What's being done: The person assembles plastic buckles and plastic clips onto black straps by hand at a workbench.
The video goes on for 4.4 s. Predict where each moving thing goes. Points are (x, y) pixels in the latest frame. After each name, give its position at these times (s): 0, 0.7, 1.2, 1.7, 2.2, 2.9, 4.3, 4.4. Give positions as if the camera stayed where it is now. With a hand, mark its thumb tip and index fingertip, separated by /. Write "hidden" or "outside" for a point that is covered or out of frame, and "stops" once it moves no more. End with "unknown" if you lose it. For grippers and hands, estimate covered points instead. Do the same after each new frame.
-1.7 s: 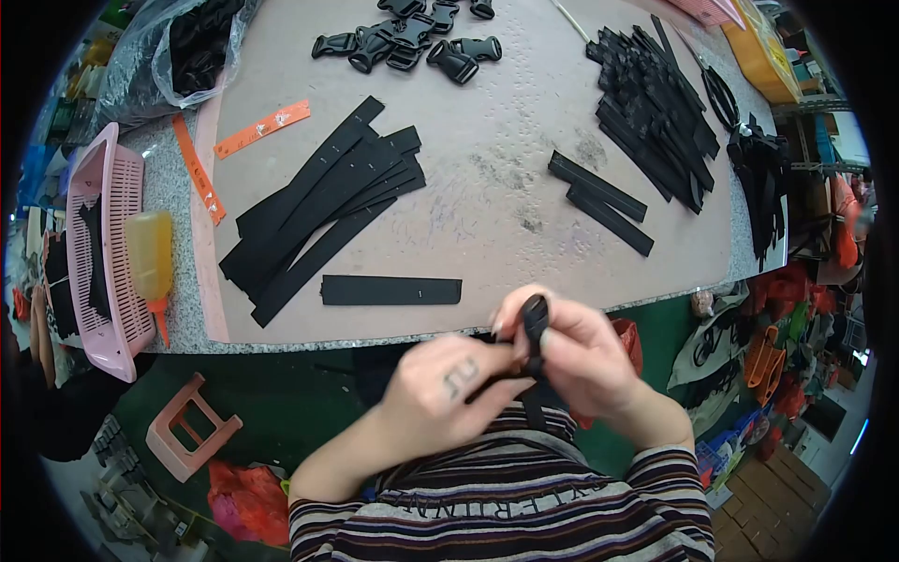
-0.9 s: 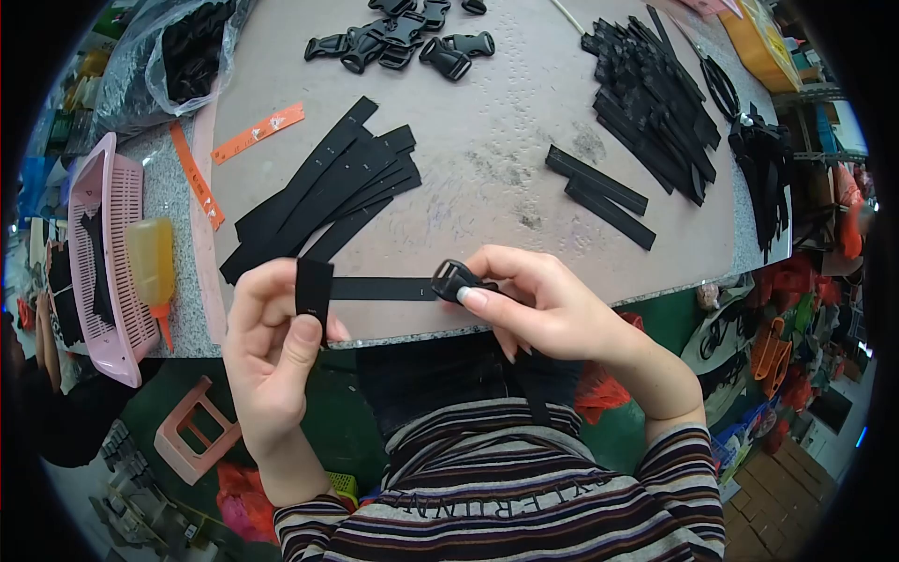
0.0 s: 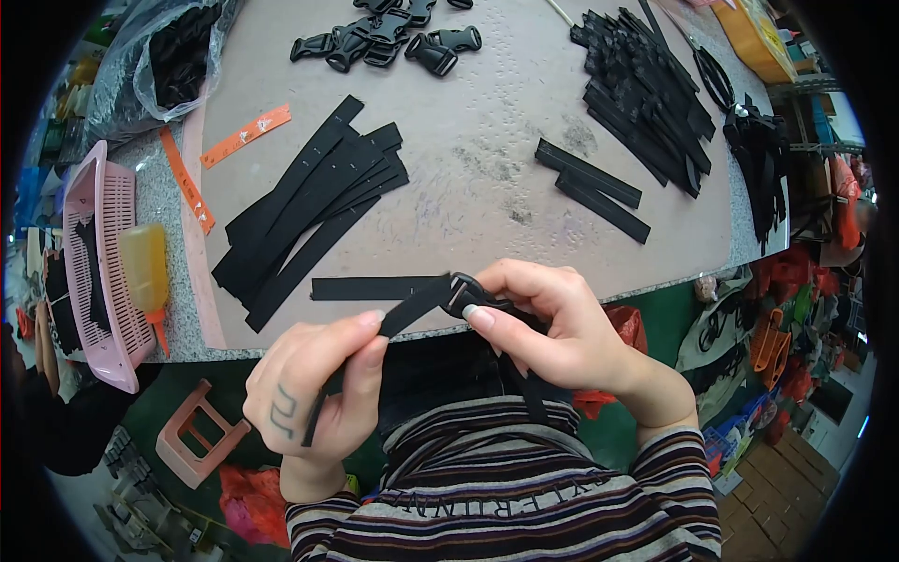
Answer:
black plastic buckle with strap: (469, 296) (461, 302) (463, 304) (463, 308) (455, 322) (457, 314) (464, 329) (463, 331)
black webbing strap: (372, 334) (393, 346) (384, 347) (396, 351) (359, 387) (371, 351) (427, 331) (426, 332)
left hand: (378, 330)/(360, 314) (388, 366)/(376, 351) (384, 364)/(368, 351) (391, 370)/(379, 356) (414, 351)/(384, 311) (403, 334)/(390, 308) (432, 348)/(411, 333) (429, 341)/(409, 335)
right hand: (475, 320)/(468, 312) (469, 325)/(465, 309) (472, 329)/(468, 314) (472, 333)/(469, 313) (466, 347)/(462, 316) (467, 335)/(464, 310) (474, 355)/(481, 332) (473, 354)/(479, 330)

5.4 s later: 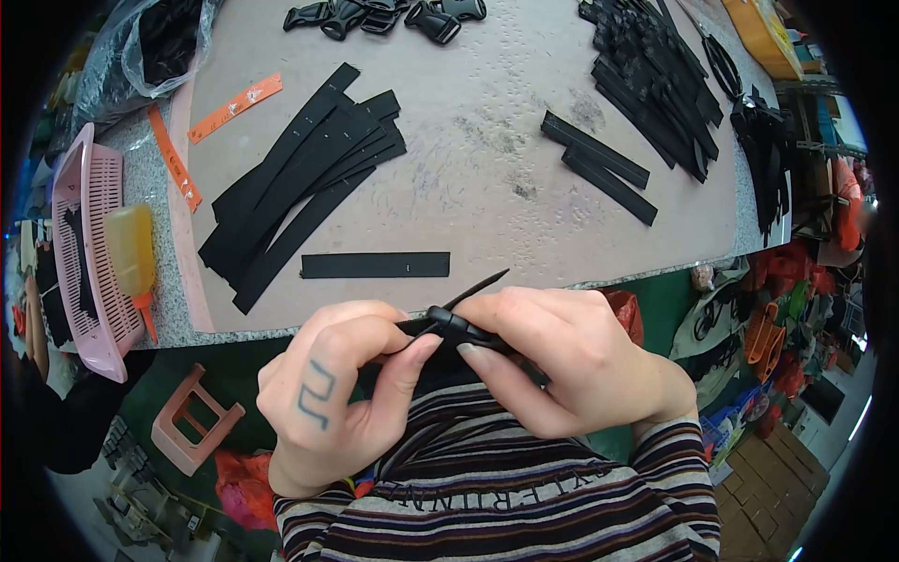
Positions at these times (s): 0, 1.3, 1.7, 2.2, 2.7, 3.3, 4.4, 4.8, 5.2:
black plastic buckle with strap: (452, 326) (475, 347) (483, 365) (474, 391) (463, 342) (474, 345) (515, 378) (510, 383) (527, 375)
black webbing strap: (419, 326) (442, 360) (443, 379) (476, 419) (442, 353) (464, 326) (465, 367) (469, 387) (462, 373)
left hand: (432, 333)/(398, 332) (421, 314)/(448, 268) (420, 377)/(425, 367) (466, 416)/(437, 369) (480, 392)/(419, 322) (466, 365)/(443, 295) (445, 354)/(409, 345) (460, 400)/(420, 387) (451, 369)/(414, 367)
right hand: (474, 360)/(465, 317) (492, 369)/(479, 353) (503, 378)/(483, 364) (498, 378)/(489, 361) (490, 358)/(492, 329) (492, 364)/(488, 338) (537, 395)/(515, 372) (504, 423)/(502, 377) (505, 411)/(495, 374)

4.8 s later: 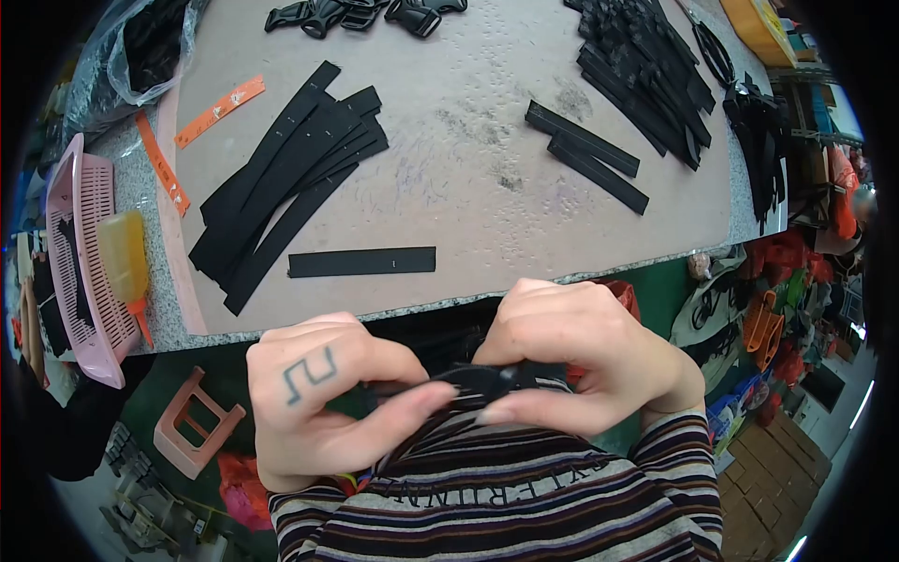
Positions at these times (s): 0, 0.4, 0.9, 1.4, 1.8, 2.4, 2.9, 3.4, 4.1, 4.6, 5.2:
black plastic buckle with strap: (494, 379) (512, 371) (495, 369) (782, 121) hidden hidden hidden hidden hidden hidden hidden
black webbing strap: (452, 384) (444, 369) (464, 367) hidden hidden hidden hidden hidden hidden hidden hidden
black plastic buckle: (413, 17) (413, 17) (413, 17) (413, 17) (413, 17) (434, 84) (338, 168) (338, 177) (343, 173) (418, 191) (420, 216)
black webbing strap: hidden hidden hidden hidden hidden hidden (272, 145) (267, 143) (196, 156) (210, 149) (339, 278)
left hand: (443, 397)/(402, 384) (433, 365)/(397, 364) (459, 337)/(438, 365) (404, 282)/(404, 229) (436, 306)/(442, 286) (346, 256)/(347, 246) (276, 143)/(258, 140) (270, 143)/(254, 141) (192, 160)/(203, 157) (221, 123)/(236, 129) (356, 253)/(349, 237)
right hand: (490, 420)/(486, 373) (490, 407)/(479, 370) (511, 379)/(522, 373) (782, 137)/(786, 128) (613, 116)/(623, 106) (415, 109)/(433, 85) (324, 182)/(324, 163) (323, 197)/(319, 166) (324, 194)/(324, 175) (408, 216)/(399, 193) (408, 240)/(419, 199)

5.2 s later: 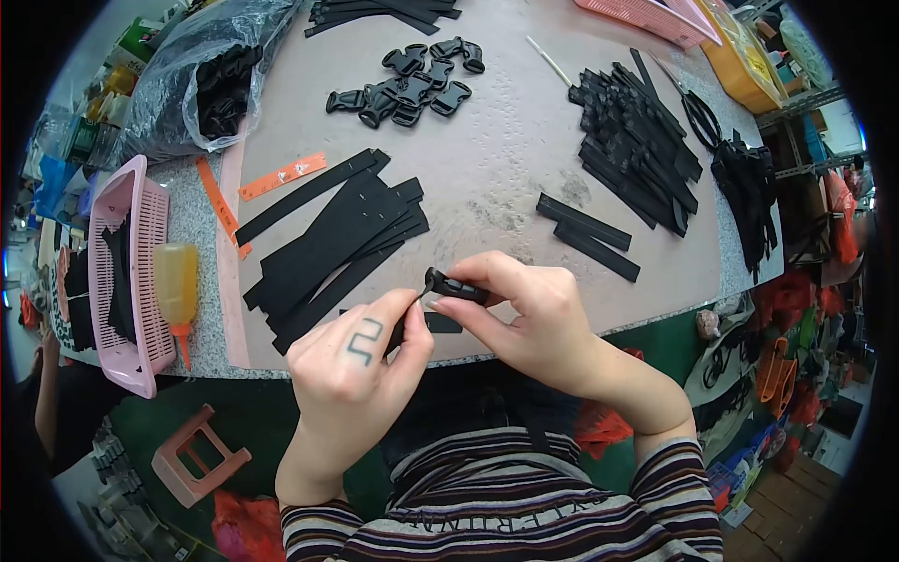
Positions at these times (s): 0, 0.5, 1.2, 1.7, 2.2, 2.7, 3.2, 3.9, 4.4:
black plastic buckle: (455, 287) (467, 298) (468, 346) (476, 365) (535, 374) (509, 330) (481, 321) (471, 314) (468, 319)
black webbing strap: (398, 326) (396, 323) (392, 350) (401, 369) (526, 419) (553, 373) (528, 339) (518, 336) (519, 346)
black webbing strap: (435, 322) (435, 322) (435, 322) (435, 322) (435, 322) (408, 320) (373, 313) (393, 344) (388, 367)
left hand: (410, 310)/(408, 297) (413, 314)/(417, 290) (431, 354)/(417, 322) (441, 380)/(416, 363) (528, 430)/(521, 416) (398, 342)/(402, 306) (385, 319)/(360, 302) (407, 326)/(406, 302) (425, 329)/(431, 308)
right hand: (446, 303)/(456, 273) (457, 311)/(468, 287) (470, 364)/(453, 334) (477, 380)/(451, 361) (540, 406)/(507, 400) (519, 334)/(506, 348) (487, 336)/(480, 334) (475, 330)/(469, 330) (472, 340)/(473, 323)

